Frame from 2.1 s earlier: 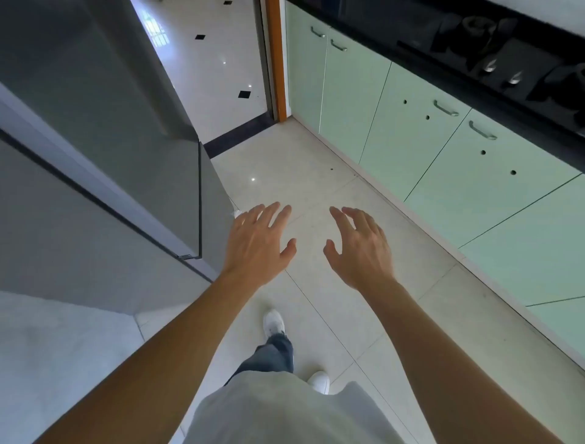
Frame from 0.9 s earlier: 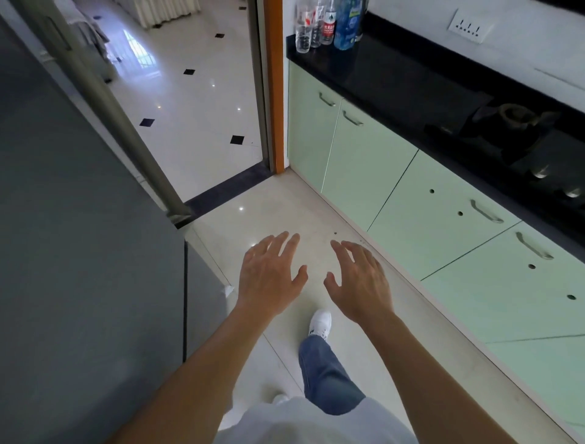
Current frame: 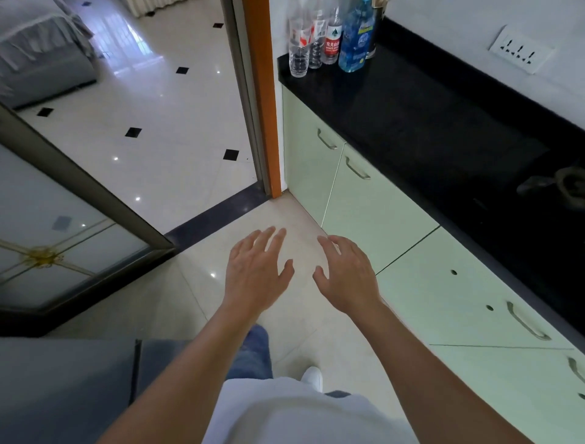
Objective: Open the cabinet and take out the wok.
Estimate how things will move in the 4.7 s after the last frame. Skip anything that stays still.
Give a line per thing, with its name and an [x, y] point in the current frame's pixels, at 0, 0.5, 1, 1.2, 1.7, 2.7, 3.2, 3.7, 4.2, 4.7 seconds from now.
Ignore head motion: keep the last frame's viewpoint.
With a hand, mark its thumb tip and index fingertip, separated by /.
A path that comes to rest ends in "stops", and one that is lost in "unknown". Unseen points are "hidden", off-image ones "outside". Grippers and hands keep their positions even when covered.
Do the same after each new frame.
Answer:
pale green cabinet door: [310, 157] [310, 157] [310, 157] [310, 157] [310, 157] [309, 165] [278, 162] [271, 158] [264, 158] [256, 158]
pale green cabinet door: [375, 211] [375, 211] [375, 211] [375, 211] [375, 211] [376, 227] [370, 254] [373, 266] [385, 292] [395, 317]
left hand: [293, 260]/[282, 230] [250, 167]/[248, 147] [281, 136]/[284, 122] [303, 135]/[306, 122] [325, 144]/[332, 132] [301, 157]/[315, 148] [248, 166]/[260, 149] [236, 156]/[257, 137] [242, 159]/[252, 143] [284, 172]/[298, 159]
right hand: [318, 270]/[324, 242] [283, 177]/[291, 160] [306, 158]/[318, 148] [320, 154]/[332, 146] [329, 169]/[344, 162] [326, 180]/[338, 171] [309, 229]/[320, 222] [312, 235]/[338, 214] [315, 243]/[340, 240] [336, 226]/[359, 223]

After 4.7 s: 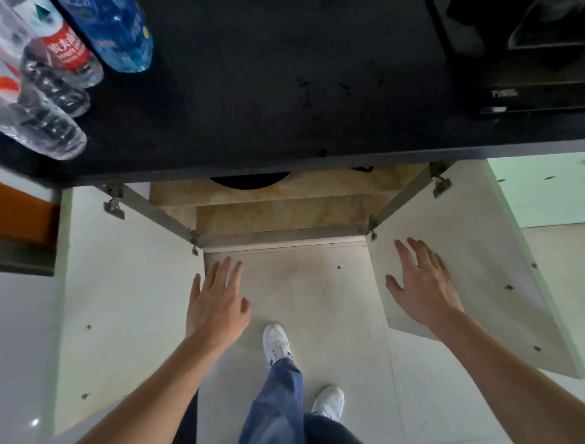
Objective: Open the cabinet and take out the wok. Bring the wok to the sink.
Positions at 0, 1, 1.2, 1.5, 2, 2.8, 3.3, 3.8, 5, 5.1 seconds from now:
black wok with long handle: [250, 180] [268, 176] [265, 175] [266, 177] [283, 185] [293, 200] [311, 263] [404, 347] hidden hidden
left hand: [247, 295]/[237, 257] [338, 205]/[349, 170] [328, 216]/[337, 182] [309, 207]/[307, 191] [311, 213]/[317, 215] [326, 257]/[329, 256] [349, 371]/[348, 364] outside outside outside
right hand: [388, 279]/[402, 244] [356, 186]/[361, 171] [335, 193]/[336, 192] [318, 206]/[317, 208] [311, 255]/[313, 254] [311, 269]/[313, 291] [323, 398]/[324, 434] outside outside outside

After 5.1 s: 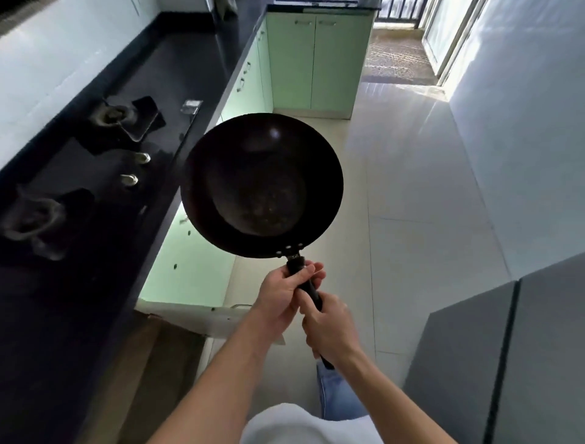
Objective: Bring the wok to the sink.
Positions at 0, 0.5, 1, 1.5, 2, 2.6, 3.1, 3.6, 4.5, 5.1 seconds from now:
black wok with long handle: [262, 186] [333, 109] [334, 77] [318, 30] [318, 9] outside outside outside outside outside
left hand: [313, 270]/[316, 270] [372, 179]/[370, 184] [369, 134]/[367, 141] [343, 76]/[344, 84] [341, 49]/[342, 52] [349, 11]/[350, 14] [337, 0]/[338, 3] outside outside outside
right hand: [298, 292]/[302, 319] [363, 194]/[365, 216] [361, 143]/[363, 163] [336, 82]/[338, 93] [334, 53]/[336, 66] [345, 15]/[347, 22] [333, 2]/[335, 9] outside outside outside

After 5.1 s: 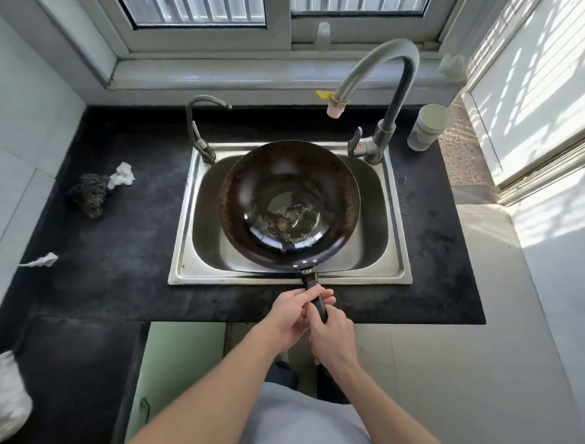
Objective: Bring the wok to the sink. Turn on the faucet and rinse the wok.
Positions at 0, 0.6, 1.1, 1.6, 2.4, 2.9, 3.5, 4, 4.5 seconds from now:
left hand: [321, 290]/[330, 294] [303, 285]/[313, 292] [307, 288]/[311, 293] [306, 282]/[313, 288] [308, 282]/[315, 287] [307, 283]/[314, 289] [310, 286]/[315, 290] [308, 286]/[312, 289] [309, 290]/[314, 294]
right hand: [309, 304]/[307, 324] [294, 299]/[288, 313] [344, 251]/[345, 258] [365, 156]/[370, 127] [354, 165]/[353, 133] [351, 166]/[350, 133] [363, 205]/[364, 181] [290, 316]/[308, 324] [294, 306]/[288, 317]

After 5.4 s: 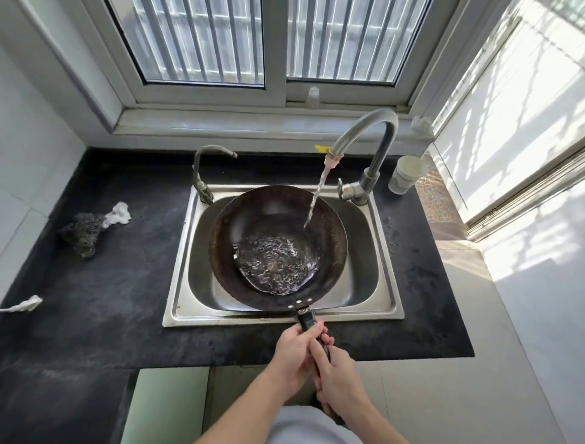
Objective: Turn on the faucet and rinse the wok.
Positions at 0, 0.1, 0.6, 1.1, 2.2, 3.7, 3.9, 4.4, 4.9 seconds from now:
black wok with long handle: [278, 248] [271, 249] [284, 243] [261, 246] [281, 254] [274, 250] [288, 251] [308, 252] [276, 251]
left hand: [323, 329]/[325, 326] [318, 330]/[320, 327] [328, 320]/[330, 327] [310, 319]/[314, 325] [332, 326]/[336, 333] [326, 321]/[331, 324] [339, 318]/[342, 323] [356, 319]/[360, 324] [330, 317]/[334, 323]
right hand: [313, 343]/[316, 376] [309, 344]/[312, 376] [321, 336]/[321, 362] [305, 334]/[307, 363] [326, 343]/[330, 367] [322, 334]/[323, 356] [333, 331]/[334, 346] [349, 332]/[351, 344] [322, 334]/[328, 354]

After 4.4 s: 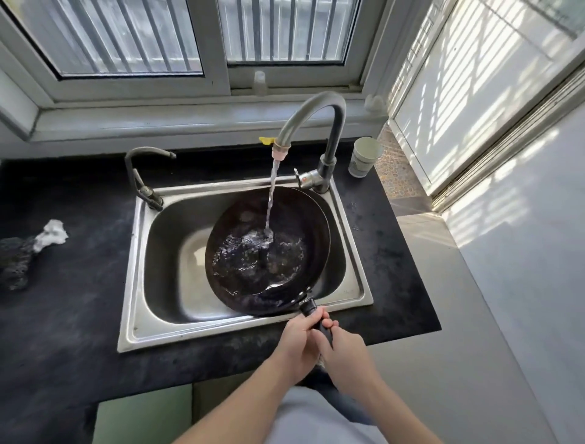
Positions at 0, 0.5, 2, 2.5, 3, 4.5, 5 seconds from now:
black wok with long handle: [268, 251] [234, 254] [237, 246] [227, 246] [256, 252] [229, 257] [218, 256]
left hand: [323, 313]/[327, 319] [297, 316]/[301, 322] [305, 317]/[307, 316] [288, 322]/[289, 322] [313, 319]/[314, 321] [296, 331]/[295, 330] [276, 335]/[271, 330]
right hand: [316, 329]/[321, 340] [290, 334]/[298, 354] [298, 334]/[301, 346] [282, 336]/[285, 358] [304, 334]/[310, 325] [281, 373]/[286, 372] [265, 380]/[271, 378]

